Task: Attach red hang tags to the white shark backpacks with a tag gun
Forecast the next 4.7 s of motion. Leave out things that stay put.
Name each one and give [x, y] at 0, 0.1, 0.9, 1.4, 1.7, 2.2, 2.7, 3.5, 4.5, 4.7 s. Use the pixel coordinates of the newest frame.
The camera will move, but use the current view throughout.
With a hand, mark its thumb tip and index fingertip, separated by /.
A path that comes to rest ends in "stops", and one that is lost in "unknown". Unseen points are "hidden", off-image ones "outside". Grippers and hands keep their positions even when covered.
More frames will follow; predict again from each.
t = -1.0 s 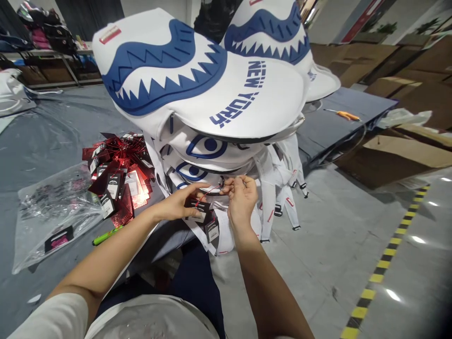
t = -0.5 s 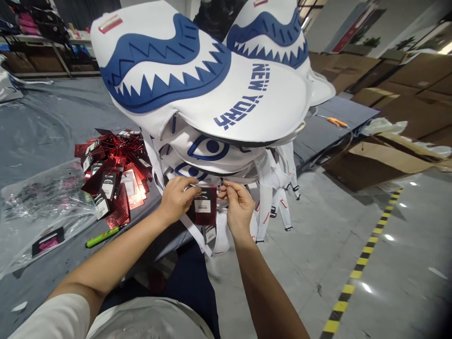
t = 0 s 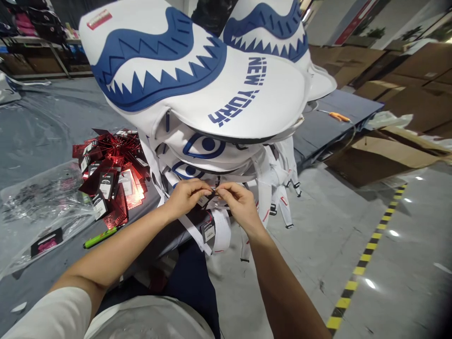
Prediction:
red hang tag: [205, 200] [204, 201] [206, 202] [208, 200] [210, 199] [212, 197] [216, 197] [213, 197] [205, 196] [201, 199]
left hand: [211, 191]/[212, 193] [208, 191]/[211, 193] [207, 195]/[207, 196] [209, 195]/[210, 194] [208, 194]/[210, 192] [211, 196]/[211, 195] [213, 196]/[213, 195] [211, 198]/[211, 196] [191, 189]/[191, 186] [135, 168]/[136, 168]
right hand: [218, 189]/[216, 192] [217, 191]/[213, 195] [215, 194]/[210, 199] [215, 193]/[211, 196] [213, 194]/[212, 196] [212, 192]/[215, 189] stops

